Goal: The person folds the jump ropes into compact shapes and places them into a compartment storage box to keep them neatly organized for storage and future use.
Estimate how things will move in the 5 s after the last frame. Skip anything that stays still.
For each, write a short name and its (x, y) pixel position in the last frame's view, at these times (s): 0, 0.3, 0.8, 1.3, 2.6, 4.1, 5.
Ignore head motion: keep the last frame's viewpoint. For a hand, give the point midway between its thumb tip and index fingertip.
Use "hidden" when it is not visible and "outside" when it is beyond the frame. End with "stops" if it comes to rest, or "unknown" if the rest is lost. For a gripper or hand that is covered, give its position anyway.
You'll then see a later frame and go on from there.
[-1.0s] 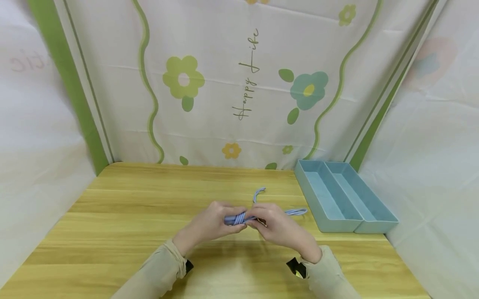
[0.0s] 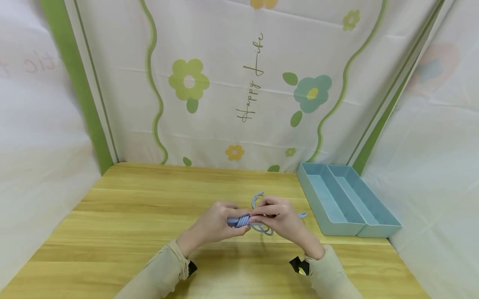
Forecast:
light blue jump rope: (243, 221) (245, 220) (245, 219) (244, 222) (243, 206) (239, 192) (241, 190)
left hand: (251, 222) (252, 222) (251, 220) (250, 225) (247, 207) (244, 193) (246, 193)
right hand: (251, 222) (255, 215) (257, 211) (255, 214) (258, 210) (246, 210) (250, 207)

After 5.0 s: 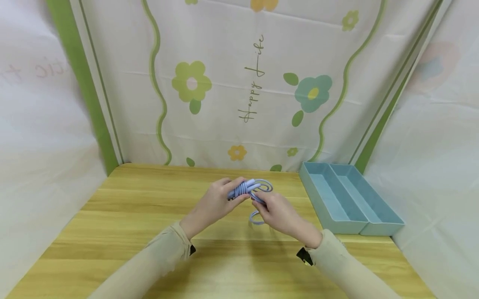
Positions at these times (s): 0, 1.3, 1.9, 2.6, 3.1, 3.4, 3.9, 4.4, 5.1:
light blue jump rope: (243, 189) (245, 193) (245, 200) (244, 199) (244, 202) (244, 204) (245, 204) stops
left hand: (248, 191) (251, 197) (253, 206) (254, 203) (254, 207) (254, 207) (255, 210) stops

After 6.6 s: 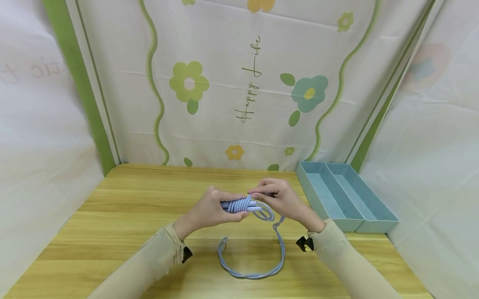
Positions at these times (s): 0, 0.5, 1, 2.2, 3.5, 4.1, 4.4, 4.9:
light blue jump rope: (240, 205) (240, 206) (237, 198) (234, 182) (237, 184) (238, 194) (239, 194) (241, 198)
left hand: (247, 209) (246, 209) (241, 200) (238, 182) (240, 185) (244, 202) (247, 202) (249, 203)
right hand: (252, 198) (252, 200) (256, 209) (243, 200) (252, 199) (245, 204) (246, 202) (250, 200)

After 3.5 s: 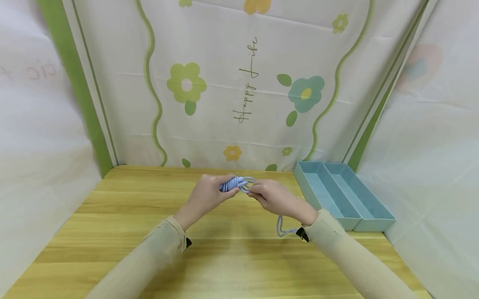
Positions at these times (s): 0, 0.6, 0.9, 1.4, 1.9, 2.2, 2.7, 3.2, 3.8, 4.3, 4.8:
light blue jump rope: (235, 184) (236, 194) (237, 194) (239, 198) (239, 196) (237, 198) (236, 202) (236, 201) (235, 195) (235, 199) (235, 202)
left hand: (237, 185) (242, 202) (244, 201) (247, 202) (245, 204) (245, 204) (244, 208) (243, 206) (242, 201) (242, 206) (240, 211)

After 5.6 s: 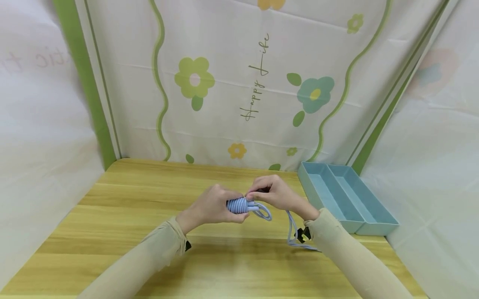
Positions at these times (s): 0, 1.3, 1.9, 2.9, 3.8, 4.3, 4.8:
light blue jump rope: (239, 205) (240, 189) (235, 181) (235, 174) (242, 190) (242, 195) (245, 199)
left hand: (246, 212) (247, 195) (240, 182) (241, 173) (247, 195) (247, 200) (252, 202)

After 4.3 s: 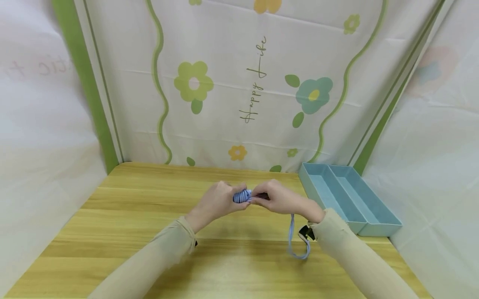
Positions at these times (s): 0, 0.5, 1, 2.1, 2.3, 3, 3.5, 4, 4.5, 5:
light blue jump rope: (242, 196) (244, 201) (247, 206) (241, 190) (240, 187) (236, 177) (236, 176) (237, 176) (236, 178) (232, 186)
left hand: (246, 201) (251, 203) (257, 211) (249, 191) (246, 187) (243, 176) (243, 175) (243, 176) (242, 178) (239, 188)
right hand: (250, 205) (252, 202) (255, 197) (251, 194) (250, 196) (245, 197) (244, 195) (245, 196) (245, 200) (253, 207)

